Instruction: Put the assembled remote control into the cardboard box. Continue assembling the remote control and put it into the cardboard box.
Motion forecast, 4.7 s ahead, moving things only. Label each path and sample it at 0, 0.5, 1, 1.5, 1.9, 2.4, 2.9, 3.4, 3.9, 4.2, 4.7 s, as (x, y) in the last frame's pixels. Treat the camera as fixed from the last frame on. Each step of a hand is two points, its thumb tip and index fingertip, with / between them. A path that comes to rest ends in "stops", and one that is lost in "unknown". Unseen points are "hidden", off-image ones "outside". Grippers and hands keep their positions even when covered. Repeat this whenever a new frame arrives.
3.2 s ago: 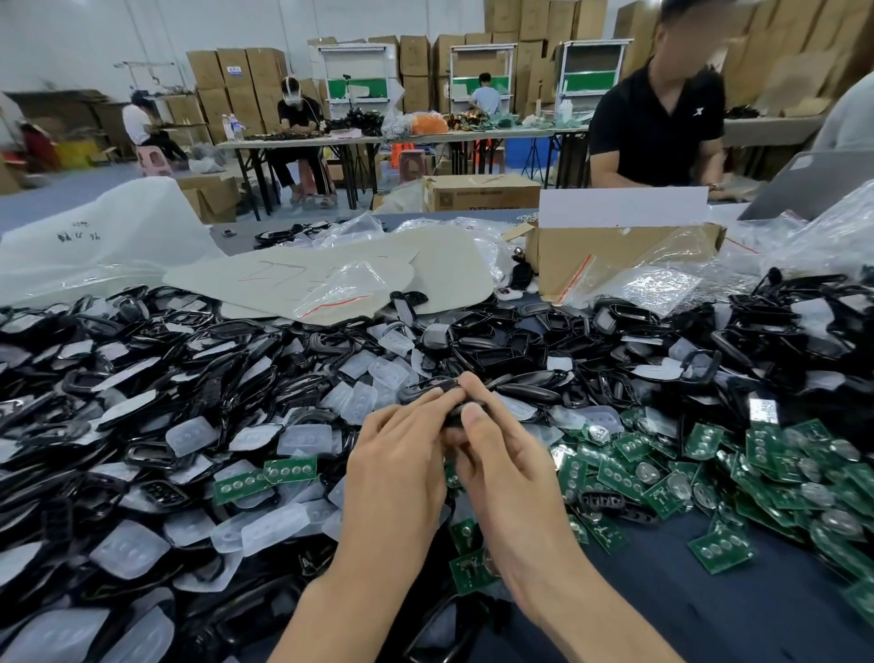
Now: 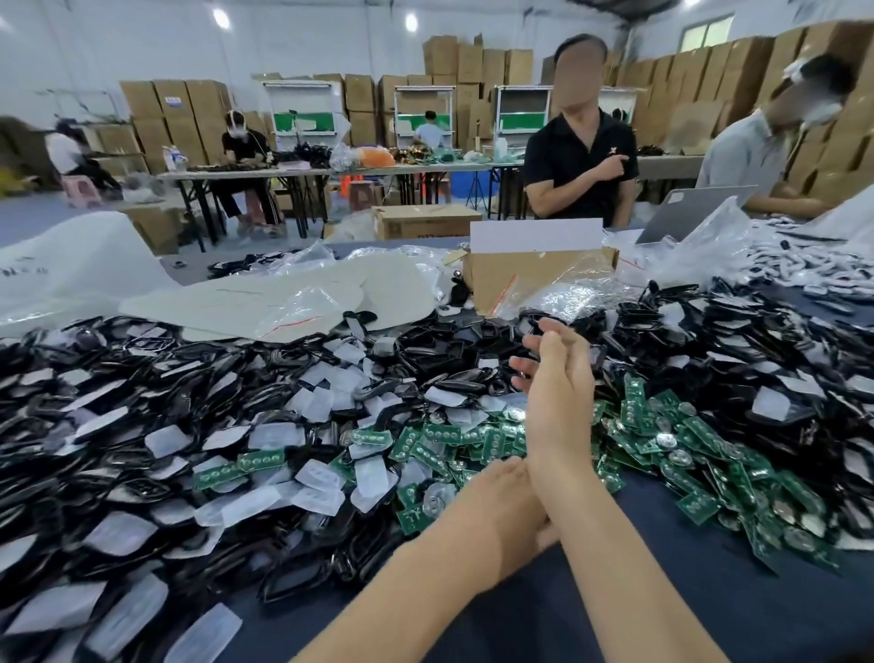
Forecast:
green circuit board with coin battery: hidden (353, 374) (357, 378) (390, 391) (412, 400) (401, 394) (403, 394) (403, 393) (397, 390) stops
black remote back shell: hidden (448, 387) (481, 362) (428, 385) (431, 378) (421, 395) (409, 392) stops
left hand: (549, 502)/(536, 507) (361, 375)/(356, 356) (363, 383)/(357, 365) (388, 391)/(385, 366) (408, 401)/(412, 385) (395, 392)/(394, 371) (400, 394)/(393, 379) (397, 393)/(395, 383) (392, 388)/(393, 372) (396, 389)/(395, 379) (392, 385)/(392, 372)
right hand: (551, 334)/(537, 321) (445, 386)/(444, 368) (486, 359)/(475, 341) (434, 396)/(425, 362) (427, 387)/(425, 362) (422, 408)/(412, 375) (413, 405)/(405, 366) (408, 409)/(398, 368) (408, 415)/(397, 369) (405, 418)/(392, 373) (399, 416)/(388, 374)

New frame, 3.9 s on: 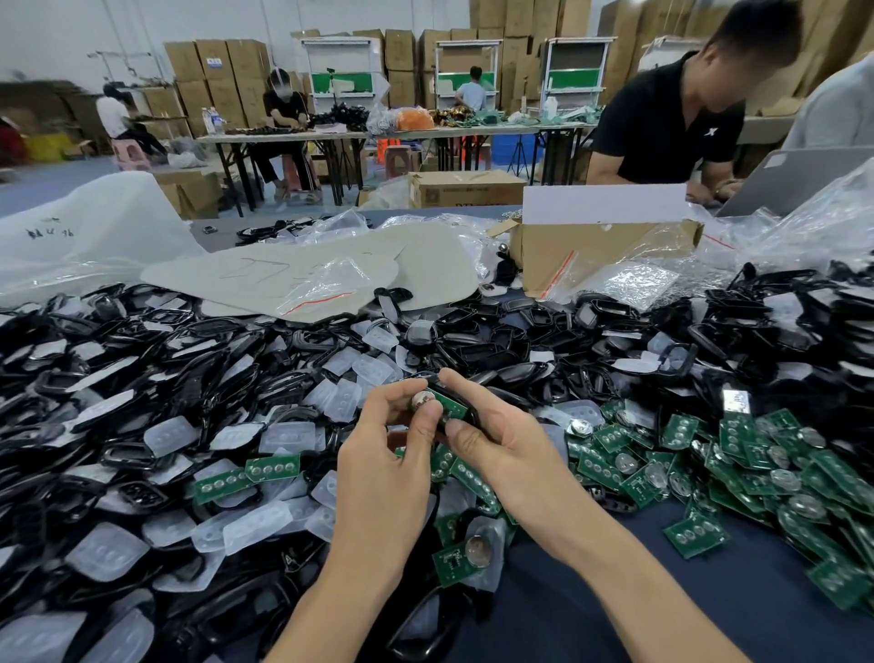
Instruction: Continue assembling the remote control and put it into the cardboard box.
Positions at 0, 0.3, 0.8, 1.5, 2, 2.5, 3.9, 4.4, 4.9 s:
black remote back shell: (447, 399) (446, 401) (447, 402) (443, 394) (454, 392) (449, 395) (462, 396) (460, 388) (448, 394)
left hand: (434, 401)/(435, 381) (439, 403)/(438, 389) (434, 398)/(435, 381) (436, 397)/(413, 372) (435, 399)/(425, 379) (437, 404)/(423, 390) (446, 411)/(450, 389) (424, 397)/(431, 384) (426, 396)/(420, 387)
right hand: (450, 428)/(438, 369) (446, 432)/(432, 374) (440, 431)/(428, 377) (447, 422)/(428, 375) (454, 417)/(439, 371) (454, 417)/(439, 369) (478, 398)/(462, 367) (474, 406)/(462, 360) (461, 421)/(441, 376)

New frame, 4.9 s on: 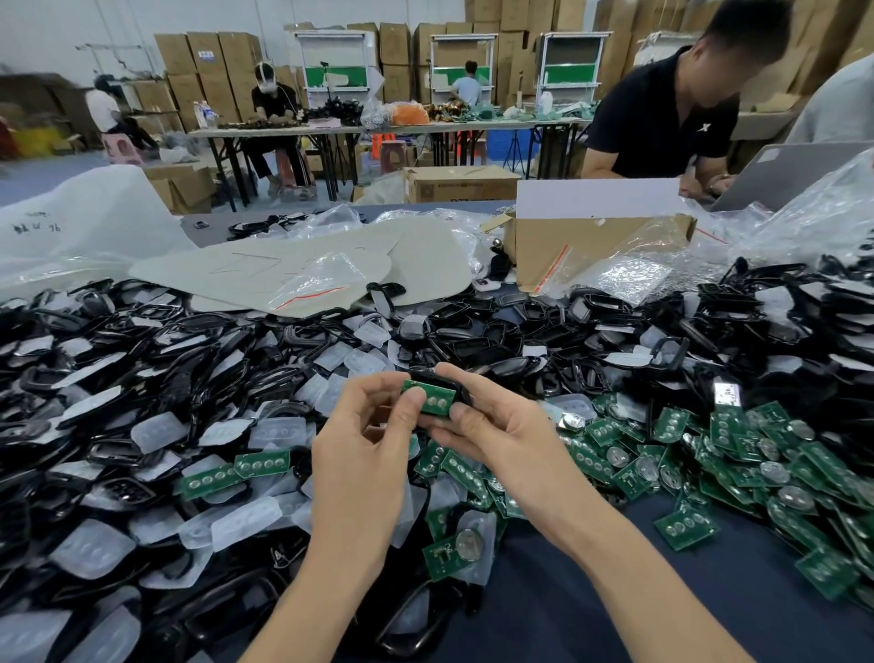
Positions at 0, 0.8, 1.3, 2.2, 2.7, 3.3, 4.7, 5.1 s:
green circuit board with coin battery: (429, 398) (422, 397) (438, 398) (572, 604) stops
black remote back shell: (440, 388) (430, 392) (438, 395) (572, 603) stops
left hand: (416, 390)/(410, 381) (413, 388)/(398, 382) (428, 393)/(420, 378) (535, 514)/(533, 520) (533, 420)/(520, 405) (547, 430)/(535, 404) (390, 379)/(393, 361) (399, 381)/(404, 367)
right hand: (452, 415)/(432, 370) (437, 413)/(423, 379) (459, 392)/(437, 374) (619, 364)/(602, 337) (621, 377)/(605, 350) (627, 384)/(612, 355) (471, 355)/(461, 344) (448, 357)/(442, 351)

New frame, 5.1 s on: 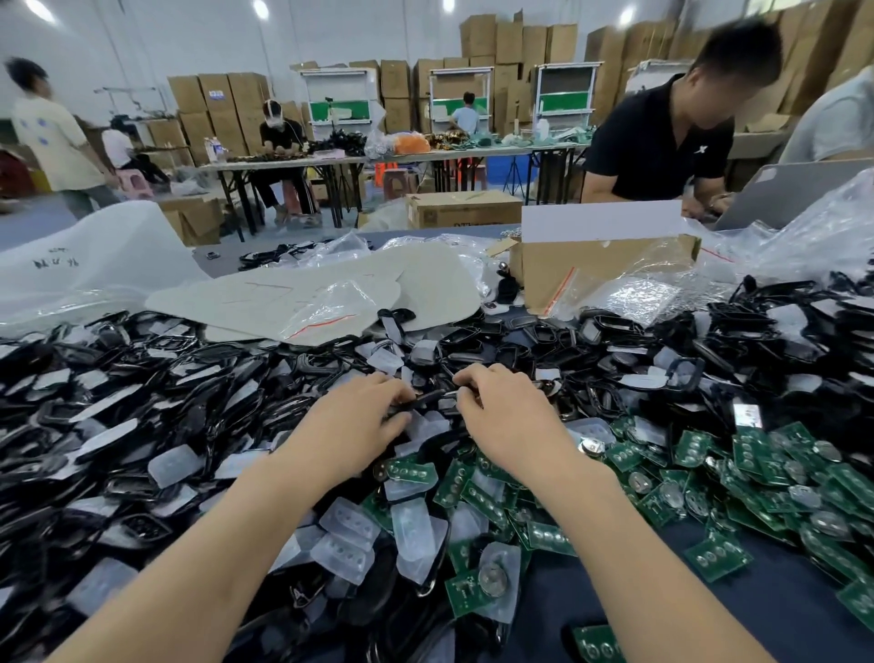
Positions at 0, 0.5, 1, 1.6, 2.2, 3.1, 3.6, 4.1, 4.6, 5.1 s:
black remote front shell with translucent button pad: hidden hidden hidden hidden outside (410, 396) (508, 412) (495, 424) (501, 438) (483, 431)
left hand: (414, 408)/(418, 394) (241, 363)/(242, 360) outside outside outside (395, 389)/(427, 370) (486, 419)/(495, 406) (447, 426)/(479, 407) (459, 434)/(485, 408) (457, 430)/(466, 419)
right hand: (463, 383)/(456, 377) (331, 338)/(326, 334) outside/(9, 353) outside/(5, 345) (29, 352)/(25, 334) (427, 365)/(394, 368) (514, 394)/(492, 385) (500, 412)/(483, 403) (480, 430)/(476, 413) (492, 425)/(472, 400)

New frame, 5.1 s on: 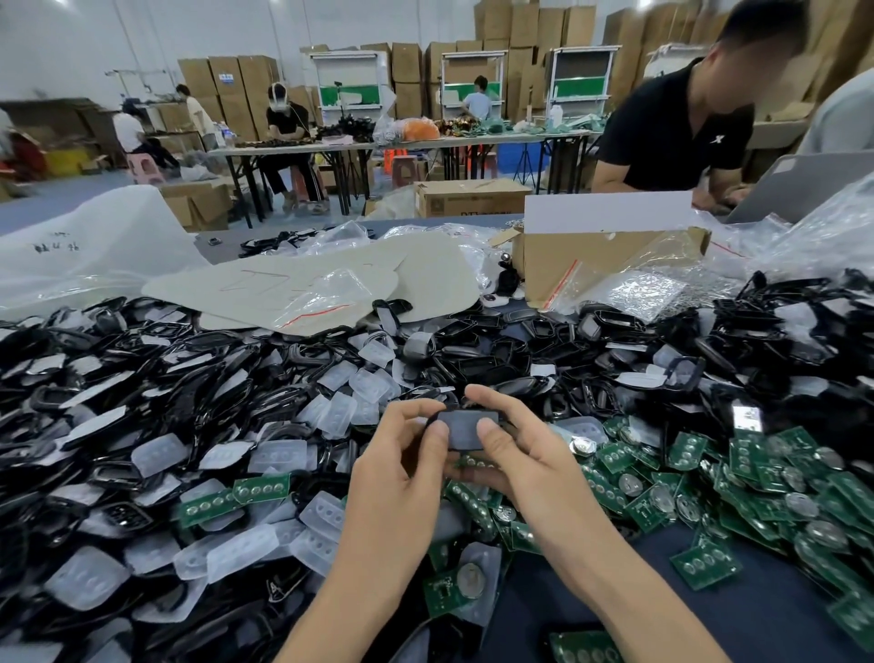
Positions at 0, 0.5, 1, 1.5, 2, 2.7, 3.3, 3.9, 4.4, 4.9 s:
green circuit board with coin battery: (584, 651) (584, 651) (584, 651) (584, 651) (584, 651) (584, 651) (507, 468) (497, 450) (503, 454) (506, 454)
black remote back shell: (583, 648) (583, 648) (583, 648) (583, 648) (583, 648) (583, 648) (515, 462) (502, 444) (507, 448) (510, 449)
black remote front shell with translucent button pad: (467, 429) (464, 434) (464, 433) (451, 420) (453, 420) (415, 410) (455, 424) (463, 429) (471, 431) (472, 434)
left hand: (440, 427)/(449, 416) (452, 427)/(463, 418) (451, 428)/(462, 432) (449, 427)/(450, 418) (457, 419)/(456, 407) (409, 406)/(411, 392) (457, 433)/(464, 400) (474, 455)/(468, 411) (484, 461)/(474, 411) (484, 462)/(479, 412)
right hand: (478, 423)/(457, 397) (481, 422)/(452, 416) (472, 417)/(454, 415) (487, 406)/(455, 409) (468, 420)/(470, 400) (585, 602)/(589, 566) (513, 468)/(512, 485) (490, 428)/(483, 418) (492, 434)/(493, 440) (494, 439)/(500, 448)

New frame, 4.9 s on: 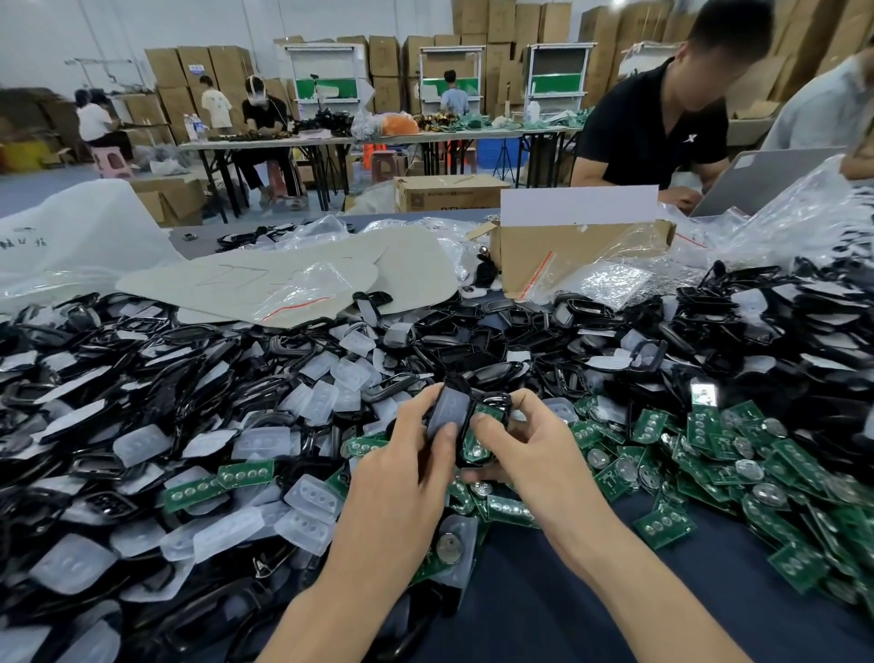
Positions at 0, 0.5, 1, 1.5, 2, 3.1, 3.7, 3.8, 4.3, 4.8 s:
green circuit board with coin battery: (481, 432) (464, 425) hidden hidden hidden hidden hidden hidden hidden hidden
black remote back shell: (485, 428) (468, 421) (478, 416) (473, 417) (469, 419) (463, 422) (462, 414) stops
black remote front shell with translucent button pad: (448, 411) (442, 401) (460, 408) (469, 409) (465, 411) (462, 414) (461, 408) stops
left hand: (459, 436)/(454, 391) (443, 430)/(437, 378) (465, 458)/(488, 376) (481, 436)/(471, 409) (472, 430)/(459, 425) (424, 412)/(442, 417) (451, 413)/(461, 398) (441, 408)/(452, 392) (473, 422)/(465, 383) (444, 428)/(461, 386)
right hand: (469, 417)/(475, 426) (466, 411)/(444, 396) (472, 402)/(473, 390) (493, 394)/(463, 404) (484, 401)/(461, 404) (467, 417)/(459, 398) (468, 417)/(461, 393) (490, 400)/(463, 376) (494, 392)/(453, 372) (481, 400)/(444, 379)

